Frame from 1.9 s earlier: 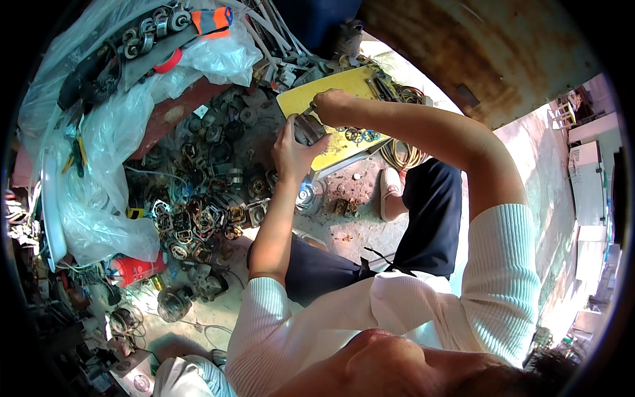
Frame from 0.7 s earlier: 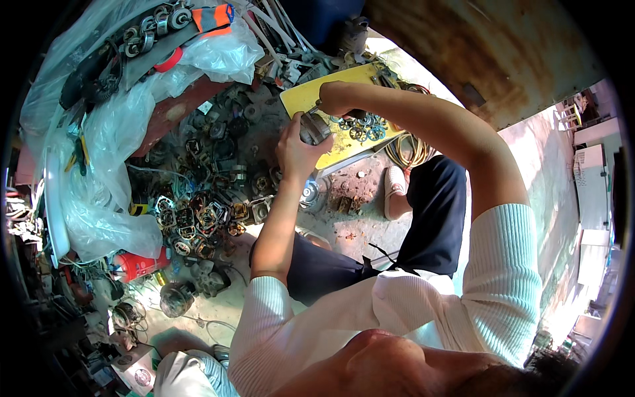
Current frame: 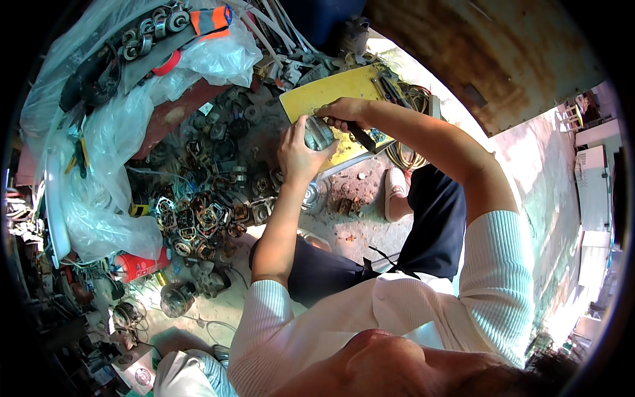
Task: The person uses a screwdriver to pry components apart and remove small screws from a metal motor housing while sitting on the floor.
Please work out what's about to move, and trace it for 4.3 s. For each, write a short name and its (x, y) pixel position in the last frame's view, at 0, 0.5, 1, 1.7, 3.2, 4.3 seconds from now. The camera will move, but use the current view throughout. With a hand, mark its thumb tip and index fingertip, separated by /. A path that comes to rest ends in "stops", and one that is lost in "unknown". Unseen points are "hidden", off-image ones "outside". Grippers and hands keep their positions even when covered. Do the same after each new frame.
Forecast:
round metal motor housing: (317, 133) (321, 132) (320, 133) (317, 137) (324, 149) (319, 126)
black-handled metal hand tool: (356, 132) (357, 134) (356, 139) (357, 148) (342, 119) (345, 126)
left hand: (333, 143)/(307, 115) (336, 142)/(309, 114) (335, 142)/(309, 115) (333, 147)/(305, 119) (313, 143)/(318, 121) (335, 140)/(309, 111)
right hand: (316, 112)/(325, 120) (316, 110)/(327, 118) (315, 110)/(321, 106) (319, 113)/(322, 111) (337, 126)/(334, 108) (329, 109)/(328, 110)

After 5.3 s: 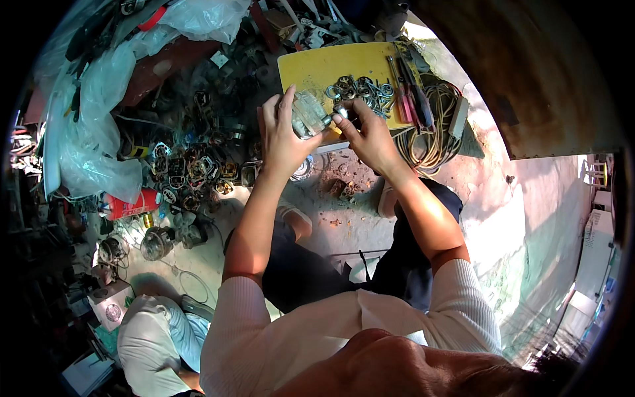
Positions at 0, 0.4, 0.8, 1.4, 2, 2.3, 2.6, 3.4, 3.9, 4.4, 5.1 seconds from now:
round metal motor housing: (307, 113) (313, 120) (316, 115) (319, 129) (318, 127) (317, 125) (316, 125) (311, 126) (313, 125) (313, 128) (325, 121)
black-handled metal hand tool: (348, 118) (354, 126) (363, 156) (352, 177) (349, 142) (357, 177) (349, 139) (351, 133) (354, 135) (357, 137) (368, 134)
left hand: (319, 131)/(291, 85) (332, 134)/(296, 89) (333, 138)/(302, 86) (323, 153)/(318, 106) (325, 150)/(315, 104) (326, 149)/(312, 102) (327, 148)/(310, 101) (327, 146)/(301, 102) (327, 143)/(299, 104) (320, 124)/(325, 114) (347, 137)/(324, 103)
right hand: (335, 117)/(343, 108) (342, 127)/(350, 122) (340, 129)/(351, 125) (338, 145)/(350, 139) (341, 142)/(352, 133) (339, 140)/(347, 134) (339, 140)/(348, 131) (343, 136)/(347, 127) (348, 139)/(354, 124) (351, 143)/(352, 121) (362, 137)/(370, 136)

